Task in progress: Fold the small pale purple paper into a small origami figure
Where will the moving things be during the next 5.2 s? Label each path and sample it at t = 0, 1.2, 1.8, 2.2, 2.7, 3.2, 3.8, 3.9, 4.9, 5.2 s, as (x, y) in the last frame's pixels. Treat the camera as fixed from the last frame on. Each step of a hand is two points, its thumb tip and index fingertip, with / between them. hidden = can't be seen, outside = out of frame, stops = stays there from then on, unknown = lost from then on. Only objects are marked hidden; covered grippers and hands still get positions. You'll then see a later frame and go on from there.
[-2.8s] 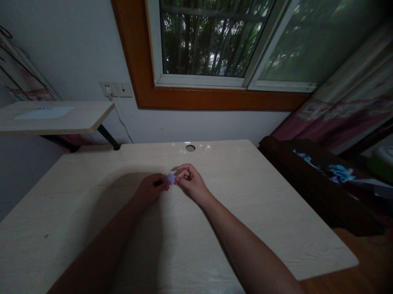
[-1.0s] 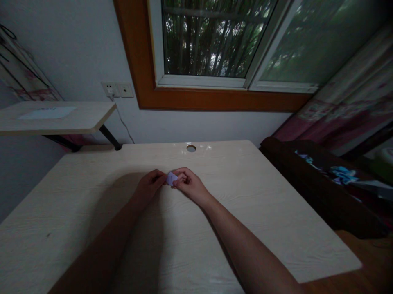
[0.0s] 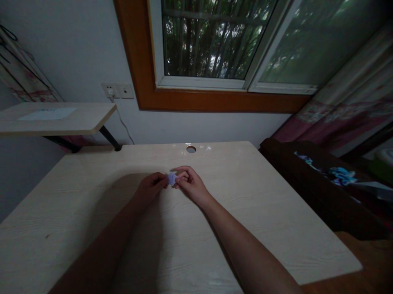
right hand: (177, 180)/(177, 171) (174, 184)/(174, 177) (175, 181)/(177, 178) (174, 183)/(175, 177) (176, 186)/(174, 178) (175, 185)/(175, 178) stops

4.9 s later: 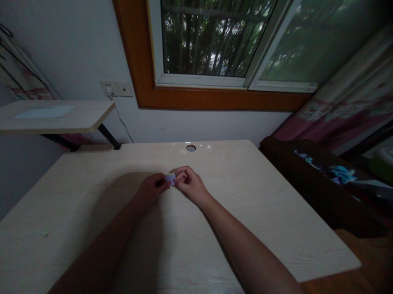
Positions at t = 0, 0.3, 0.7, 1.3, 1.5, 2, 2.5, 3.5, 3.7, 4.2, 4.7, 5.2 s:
left hand: (170, 183)/(166, 187) (170, 183)/(166, 187) (168, 181)/(166, 184) (169, 182)/(167, 185) (171, 186)/(169, 190) (169, 184)/(168, 188) (168, 181)/(166, 186) (168, 181)/(167, 187) (168, 180)/(167, 187) (169, 180)/(167, 187) (168, 179)/(167, 184) (166, 176)/(167, 180)
right hand: (174, 182)/(176, 174) (174, 182)/(176, 174) (178, 177)/(180, 169) (174, 181)/(174, 170) (173, 184)/(172, 174) (174, 183)/(175, 174) (177, 177)/(178, 171) (176, 177)/(181, 170) (177, 177)/(182, 170) (177, 177)/(184, 172) (179, 175)/(184, 171) (179, 174)/(183, 170)

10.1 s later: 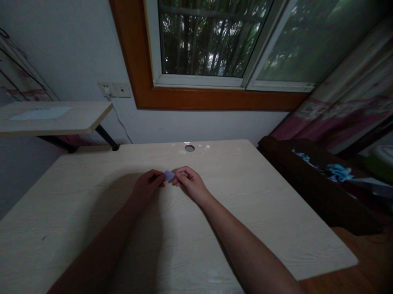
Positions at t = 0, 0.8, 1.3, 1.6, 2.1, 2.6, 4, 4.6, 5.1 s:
left hand: (164, 177)/(164, 178) (166, 178)/(165, 179) (165, 177)/(165, 179) (166, 178)/(165, 178) (168, 181)/(165, 179) (165, 179)/(165, 179) (167, 181)/(164, 171) (169, 183)/(166, 176) (169, 184)/(169, 184)

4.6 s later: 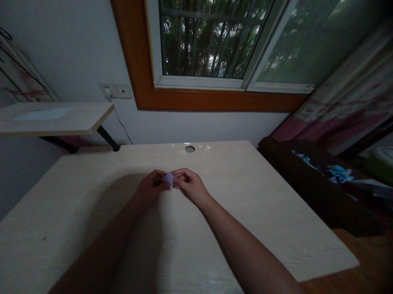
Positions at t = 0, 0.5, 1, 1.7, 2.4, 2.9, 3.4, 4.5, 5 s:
left hand: (169, 183)/(166, 177) (169, 185)/(169, 184) (170, 185)/(168, 187) (169, 183)/(168, 185) (165, 179)/(160, 169) (167, 181)/(163, 177) (168, 182)/(165, 177) (166, 178)/(166, 185) (166, 178)/(167, 185)

